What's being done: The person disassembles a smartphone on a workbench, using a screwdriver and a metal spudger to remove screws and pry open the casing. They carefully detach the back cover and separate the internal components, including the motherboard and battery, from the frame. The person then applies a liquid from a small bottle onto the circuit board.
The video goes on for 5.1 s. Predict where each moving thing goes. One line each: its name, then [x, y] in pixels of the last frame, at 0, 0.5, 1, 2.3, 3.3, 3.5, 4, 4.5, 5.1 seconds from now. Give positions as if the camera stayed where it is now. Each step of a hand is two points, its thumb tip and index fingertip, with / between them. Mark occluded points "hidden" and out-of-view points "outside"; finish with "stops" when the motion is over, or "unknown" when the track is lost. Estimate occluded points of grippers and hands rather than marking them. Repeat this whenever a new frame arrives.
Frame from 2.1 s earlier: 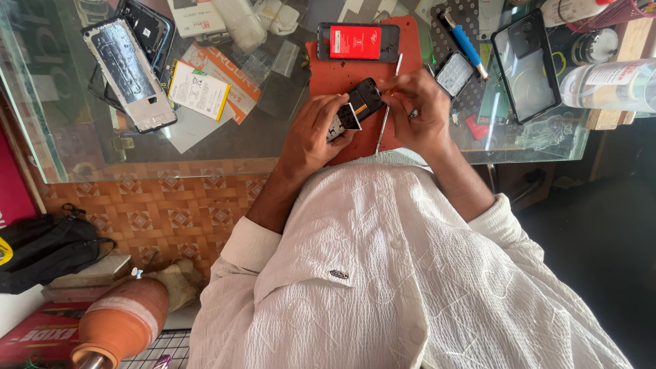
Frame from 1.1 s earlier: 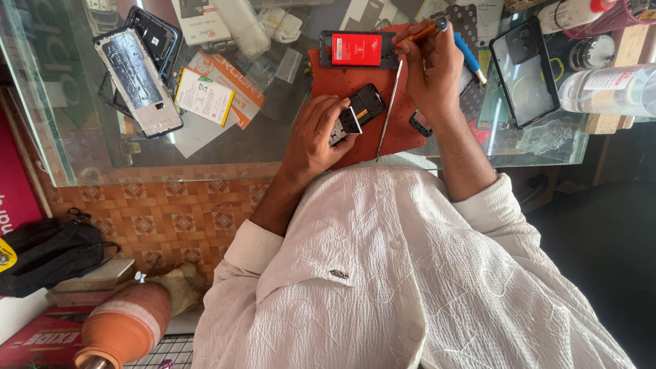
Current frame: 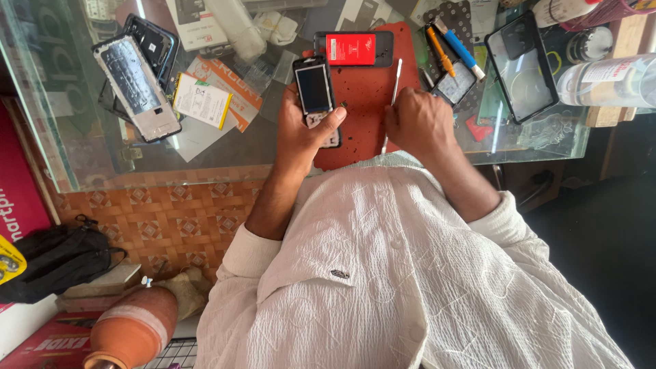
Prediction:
black keypad phone body: [318, 100] [331, 111] [319, 106] [326, 119] [343, 122] [344, 123] [352, 131] [348, 126] [350, 132]
long metal spudger: [392, 106] [372, 131] [349, 147] [352, 129] [423, 144] [421, 145] [417, 131] [431, 144] [430, 150]
left hand: [342, 111]/[319, 87] [360, 122]/[345, 116] [347, 113]/[329, 100] [330, 102]/[320, 84] [367, 122]/[342, 89] [367, 122]/[344, 90] [376, 134]/[356, 93] [373, 125]/[349, 89] [375, 132]/[353, 95]
right hand: [387, 110]/[405, 114] [400, 107]/[407, 108] [351, 154]/[360, 137] [357, 133]/[372, 130] [406, 134]/[401, 128] [405, 134]/[401, 128] [410, 129]/[403, 124] [406, 129]/[399, 123] [404, 135]/[395, 133]

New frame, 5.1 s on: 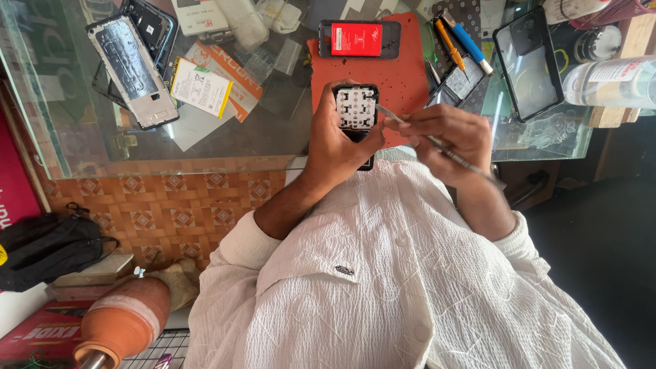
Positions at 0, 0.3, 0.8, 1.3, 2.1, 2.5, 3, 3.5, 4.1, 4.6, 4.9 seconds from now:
black keypad phone body: [357, 125] [358, 127] [360, 131] [331, 151] [438, 111] [446, 109] [441, 109] [432, 108] [426, 110] [419, 102] [423, 104]
long metal spudger: [441, 147] [433, 157] [442, 136] [417, 167] [531, 157] [532, 151] [549, 137] [528, 145] [541, 107] [557, 175] [550, 160]
left hand: [382, 126]/[360, 87] [381, 129]/[360, 88] [385, 135]/[369, 94] [356, 145]/[336, 121] [464, 120]/[453, 68] [475, 118]/[463, 74] [470, 113]/[456, 76] [461, 111]/[446, 76] [454, 113]/[441, 74] [415, 91]/[451, 53] [414, 67]/[467, 68]
right hand: [412, 130]/[403, 128] [419, 139]/[408, 137] [418, 129]/[413, 128] [366, 145]/[370, 136] [492, 121]/[493, 108] [499, 115]/[505, 109] [495, 112]/[506, 111] [479, 110]/[490, 109] [482, 98]/[493, 98] [504, 121]/[521, 122] [487, 120]/[496, 111]

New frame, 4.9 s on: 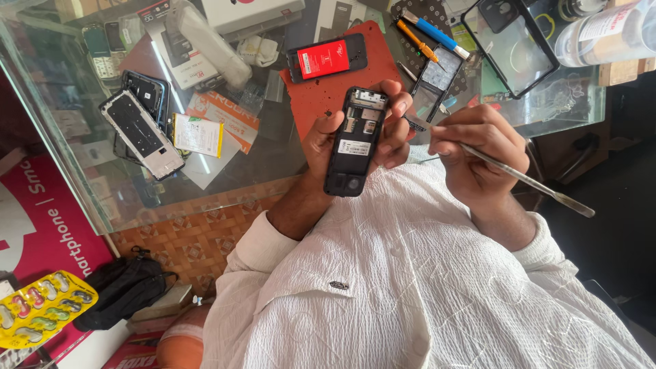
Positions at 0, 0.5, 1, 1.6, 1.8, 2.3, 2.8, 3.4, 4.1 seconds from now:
black keypad phone body: [356, 141] [374, 154] [373, 164] [376, 164] [375, 163] [371, 161] [375, 168] [375, 159] [378, 160]
long metal spudger: [507, 169] [482, 172] [500, 212] [487, 202] [486, 203] [447, 219] [498, 187] [439, 200] [463, 213]
left hand: [333, 113]/[393, 94] [347, 116]/[404, 70] [338, 133]/[390, 89] [343, 134]/[397, 95] [341, 131]/[398, 96] [330, 126]/[390, 100] [346, 137]/[404, 111] [341, 121]/[398, 99] [346, 124]/[401, 102]
right hand: [431, 139]/[440, 127] [432, 138]/[435, 127] [426, 176]/[435, 168] [409, 172]/[419, 164] [415, 171]/[421, 164] [404, 172]/[403, 169] [424, 165]/[421, 164] [403, 170]/[406, 168] [411, 160]/[404, 158]

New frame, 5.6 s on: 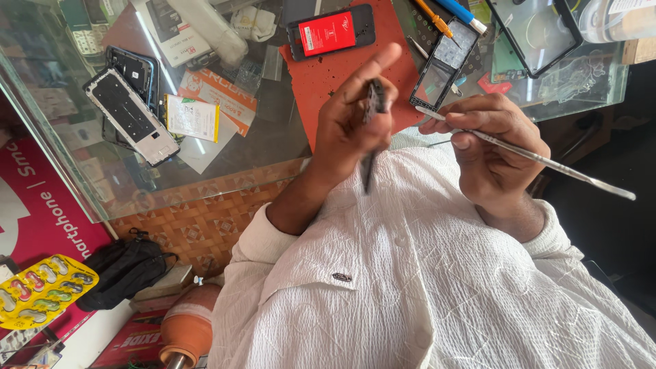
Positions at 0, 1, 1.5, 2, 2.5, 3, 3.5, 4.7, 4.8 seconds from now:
black keypad phone body: [371, 133] [374, 127] [371, 133] [376, 126] [379, 123] [373, 117] stops
long metal spudger: [523, 152] [503, 128] [484, 101] [498, 140] [502, 147] [475, 163] [433, 183] [502, 135] [505, 124]
left hand: [386, 121]/[388, 55] [407, 117]/[376, 75] [403, 121]/[374, 85] [408, 117]/[379, 80] [411, 119]/[375, 74] [405, 112]/[363, 72] [404, 108]/[361, 72] [411, 111]/[356, 70] [415, 116]/[358, 63]
right hand: [456, 135]/[450, 118] [435, 109]/[433, 106] [432, 105]/[429, 108] [431, 110]/[428, 107] [434, 118]/[437, 114] [412, 121]/[420, 120] [395, 118]/[401, 122] [428, 106]/[427, 104] [429, 101]/[429, 99]

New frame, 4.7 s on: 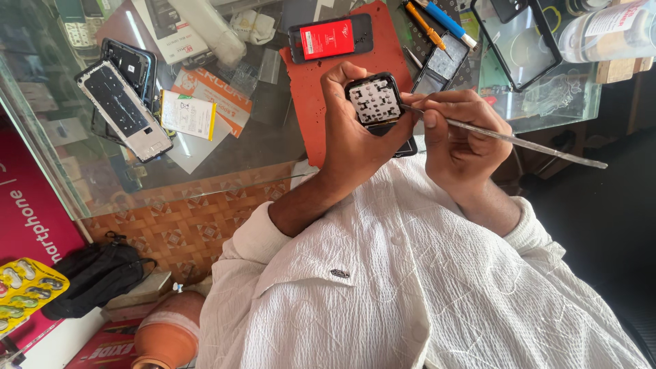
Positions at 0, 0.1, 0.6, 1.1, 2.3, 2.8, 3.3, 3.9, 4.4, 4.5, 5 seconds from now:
black keypad phone body: [379, 116] [382, 115] [377, 109] [377, 113] [384, 119] [399, 57] [348, 80] [338, 75] [331, 75] [331, 76] [346, 79]
long metal spudger: [500, 136] [503, 126] [499, 129] [486, 99] [466, 134] [479, 135] [419, 133] [431, 128] [443, 140] [445, 138] [436, 103]
left hand: [414, 114]/[365, 72] [418, 118]/[367, 66] [403, 113]/[353, 60] [405, 118]/[365, 72] [401, 133]/[378, 65] [363, 91]/[339, 50] [375, 89]/[358, 60] [366, 81]/[346, 66] [365, 81]/[336, 64] [365, 82]/[335, 64] [378, 91]/[352, 68]
right hand: [432, 108]/[431, 106] [433, 104]/[433, 102] [432, 105]/[430, 106] [434, 96]/[427, 99] [431, 94]/[423, 83] [445, 104]/[448, 95] [383, 130]/[388, 109] [402, 106]/[404, 87] [397, 119]/[400, 114] [398, 116]/[399, 114] [412, 100]/[407, 115]

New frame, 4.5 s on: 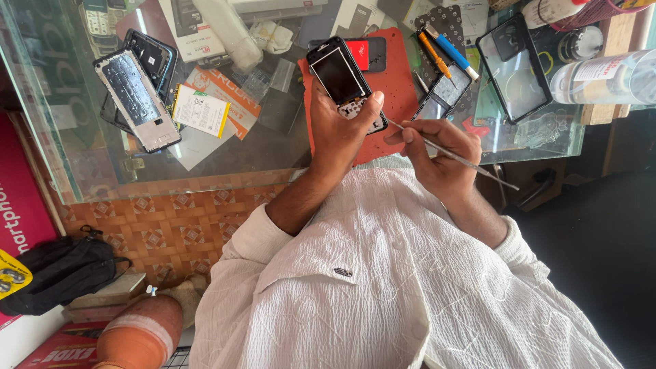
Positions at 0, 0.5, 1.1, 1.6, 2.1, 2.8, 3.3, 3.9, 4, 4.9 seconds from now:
black keypad phone body: [347, 86] [362, 91] [383, 109] [394, 122] [385, 119] [373, 118] [385, 131] [382, 125] [383, 125] [384, 142]
long metal spudger: [449, 154] [443, 121] [444, 141] [447, 148] [432, 142] [442, 162] [505, 145] [469, 165] [454, 170] [478, 126]
left hand: [379, 95]/[353, 76] [391, 105]/[369, 81] [399, 131]/[387, 80] [385, 117]/[395, 77] [368, 110]/[403, 79] [370, 99]/[387, 93] [396, 138]/[401, 95] [391, 119]/[395, 92] [382, 114]/[395, 92] [370, 102]/[409, 98]
right hand: [407, 129]/[408, 128] [421, 116]/[415, 130] [416, 120]/[425, 108] [425, 115]/[431, 101] [398, 128]/[412, 113] [425, 135]/[429, 116] [446, 119]/[453, 111] [418, 123]/[433, 128] [417, 125]/[430, 131] [443, 122]/[438, 123]

